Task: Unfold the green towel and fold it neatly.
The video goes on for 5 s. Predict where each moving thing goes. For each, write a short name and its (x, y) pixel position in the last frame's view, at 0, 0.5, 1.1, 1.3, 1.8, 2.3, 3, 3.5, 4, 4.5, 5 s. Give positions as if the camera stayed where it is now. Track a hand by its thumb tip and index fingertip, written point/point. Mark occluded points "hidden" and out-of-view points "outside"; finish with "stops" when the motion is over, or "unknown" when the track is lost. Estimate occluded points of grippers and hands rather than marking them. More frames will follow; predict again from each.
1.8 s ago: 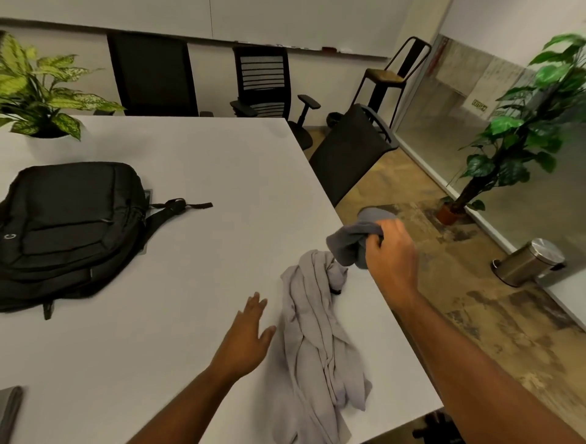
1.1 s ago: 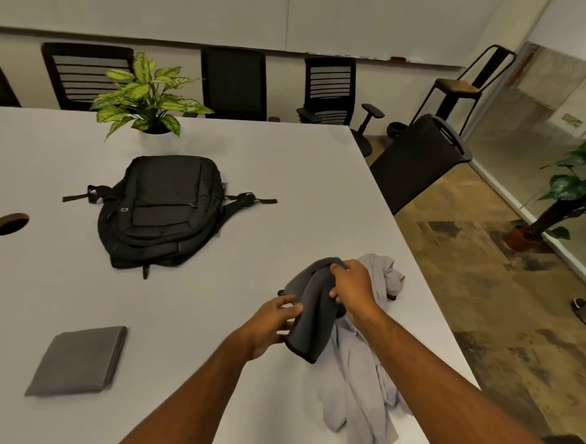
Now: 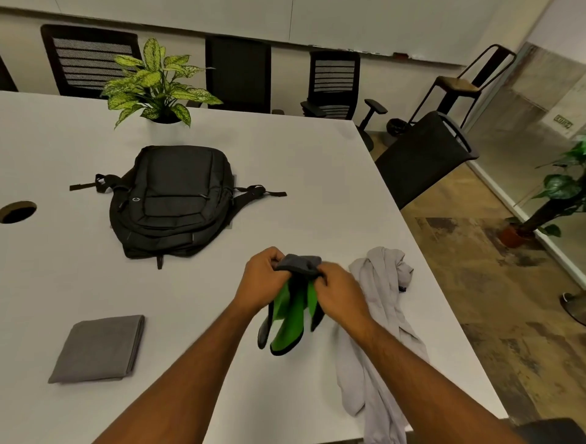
green and dark gray towel: (293, 300) (278, 263) (248, 316) (251, 322) (257, 314) (256, 314) (258, 315) (255, 317) (253, 318) (252, 320) (251, 324)
left hand: (287, 268)/(284, 270) (230, 216)/(223, 220) (190, 233)/(186, 234) (193, 248)/(193, 246) (224, 267)/(223, 270) (247, 287)/(243, 270) (232, 279)/(219, 264) (224, 321)/(211, 301) (219, 352)/(208, 327) (194, 400)/(193, 368) (179, 405)/(180, 402)
right hand: (321, 274)/(313, 274) (364, 235)/(353, 228) (330, 236)/(327, 235) (321, 246)/(317, 244) (289, 276)/(286, 281) (259, 281)/(259, 265) (285, 275)/(294, 261) (298, 309)/(308, 293) (276, 351)/(287, 327) (306, 391)/(311, 367) (328, 400)/(319, 388)

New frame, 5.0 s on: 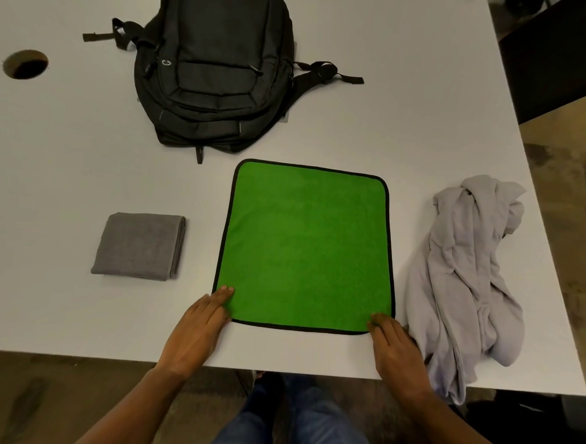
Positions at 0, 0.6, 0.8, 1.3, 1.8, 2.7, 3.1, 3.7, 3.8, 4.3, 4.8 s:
green and dark gray towel: (306, 246) (308, 250) (308, 234) (309, 224) (311, 222) (308, 219) (308, 234) (306, 241) (306, 239) (268, 239) (260, 240)
left hand: (225, 318)/(226, 312) (221, 246)/(223, 250) (241, 187)/(241, 198) (249, 172)/(249, 175) (255, 172)/(249, 165) (270, 199)/(253, 175) (265, 219)/(243, 197) (258, 231)/(239, 207) (264, 237)/(253, 211) (234, 221)/(247, 232) (225, 227)/(221, 220)
right hand: (385, 341)/(374, 326) (391, 271)/(392, 261) (390, 215)/(389, 210) (387, 199)/(384, 202) (384, 200)/(385, 197) (354, 219)/(367, 200) (368, 224)/(390, 209) (373, 246)/(380, 247) (369, 239)/(379, 238) (235, 249)/(232, 238) (262, 250)/(271, 221)

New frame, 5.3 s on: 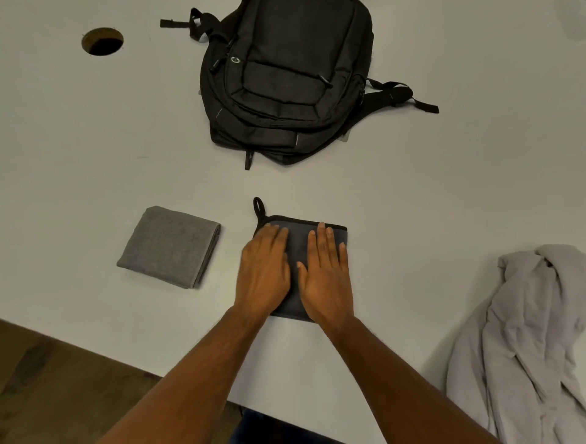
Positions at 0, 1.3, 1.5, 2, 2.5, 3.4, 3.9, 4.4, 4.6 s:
green and dark gray towel: (296, 268) (296, 270) (296, 270) (296, 270) (296, 270) (288, 268) (223, 237) (197, 229) (198, 228)
small folded gray cloth: (171, 246) (179, 246) (184, 253) (251, 239) (302, 260) (296, 258) (230, 227) (202, 219) (203, 219)
left hand: (284, 255)/(278, 232) (160, 250)/(123, 246) (149, 247)/(138, 255) (217, 229)/(212, 239) (280, 255)/(266, 248) (293, 266)/(285, 235) (214, 233)/(213, 203) (179, 224)/(179, 194) (179, 223)/(180, 192)
right hand: (303, 262)/(317, 234) (201, 243)/(218, 238) (193, 256)/(209, 253) (270, 238)/(284, 232) (319, 264)/(339, 249) (296, 271)/(315, 243) (221, 241)/(240, 211) (182, 242)/(202, 208) (183, 243)/(203, 208)

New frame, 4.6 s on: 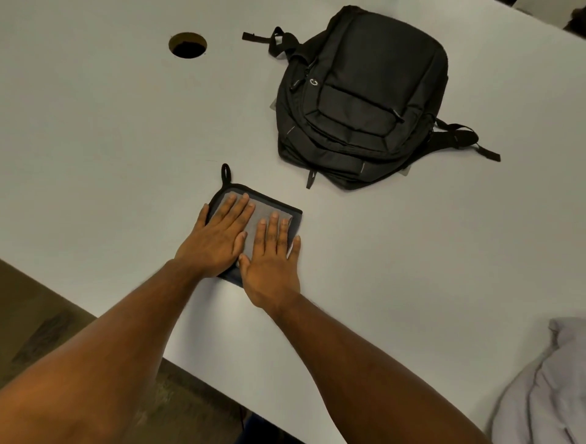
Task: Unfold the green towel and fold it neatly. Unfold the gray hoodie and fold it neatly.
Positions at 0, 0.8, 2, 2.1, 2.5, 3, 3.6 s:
green and dark gray towel: (248, 236) (227, 230) stops
small folded gray cloth: (254, 228) (230, 222) stops
light gray hoodie: (545, 394) (545, 394) (504, 418) (494, 419) (477, 396) (432, 354) (431, 366)
left hand: (243, 231)/(247, 201) (383, 300)/(380, 266) (496, 362)/(489, 356) (493, 367)/(489, 358) (468, 315)/(474, 315) (372, 321)/(368, 306) (438, 279)/(409, 291)
right hand: (243, 252)/(266, 220) (428, 328)/(453, 311) (539, 437)/(539, 438) (556, 418)/(571, 411) outside (580, 435)/(570, 437) outside/(577, 365)

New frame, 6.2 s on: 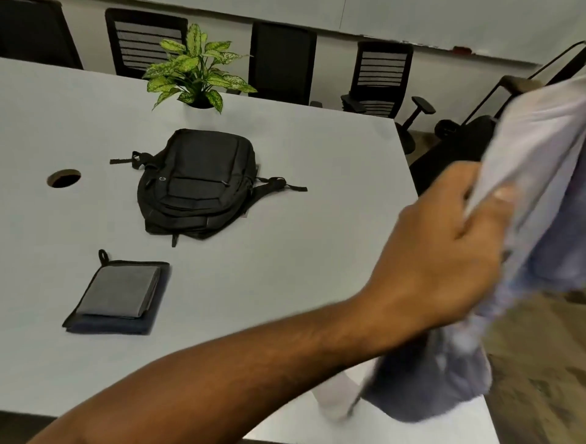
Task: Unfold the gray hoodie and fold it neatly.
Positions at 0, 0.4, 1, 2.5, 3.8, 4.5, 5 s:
light gray hoodie: (499, 261) (358, 277) (328, 289) (312, 314) (310, 320) (308, 318) (303, 303)
left hand: (500, 184)/(495, 196) (275, 252)/(280, 254) (247, 333)/(228, 327) (245, 382)/(236, 347) (238, 327)/(229, 304) (257, 293)/(248, 274) (259, 252)/(251, 237)
right hand: outside/(578, 64) (342, 131)/(338, 122) (308, 320)/(314, 297) (333, 382)/(362, 356) (360, 349)/(374, 329) (329, 306)/(339, 289) (329, 252)/(340, 243)

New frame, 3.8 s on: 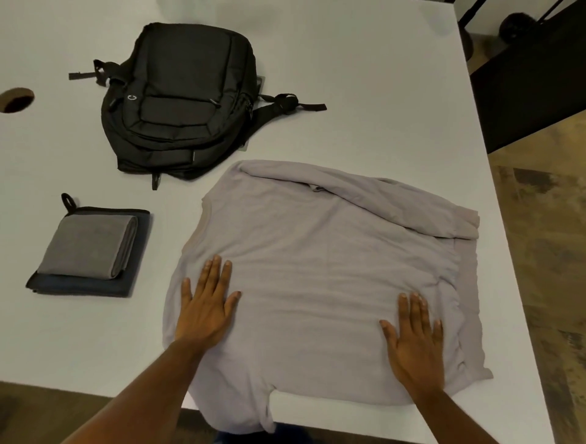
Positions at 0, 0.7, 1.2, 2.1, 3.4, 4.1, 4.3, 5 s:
light gray hoodie: (325, 286) (323, 282) (317, 263) (316, 242) (318, 248) (323, 258) (319, 257) (314, 265)
left hand: (234, 292)/(224, 263) (258, 251)/(247, 226) (262, 197)/(251, 177) (261, 197)/(250, 176) (259, 181)/(249, 161) (279, 193)/(268, 174) (297, 220)/(292, 198) (269, 252)/(261, 227)
right hand: (387, 322)/(407, 297) (350, 268)/(364, 245) (353, 199)/(368, 186) (376, 175)/(375, 171) (381, 193)/(395, 180) (397, 216)/(416, 204) (357, 232)/(368, 212) (366, 275)/(379, 252)

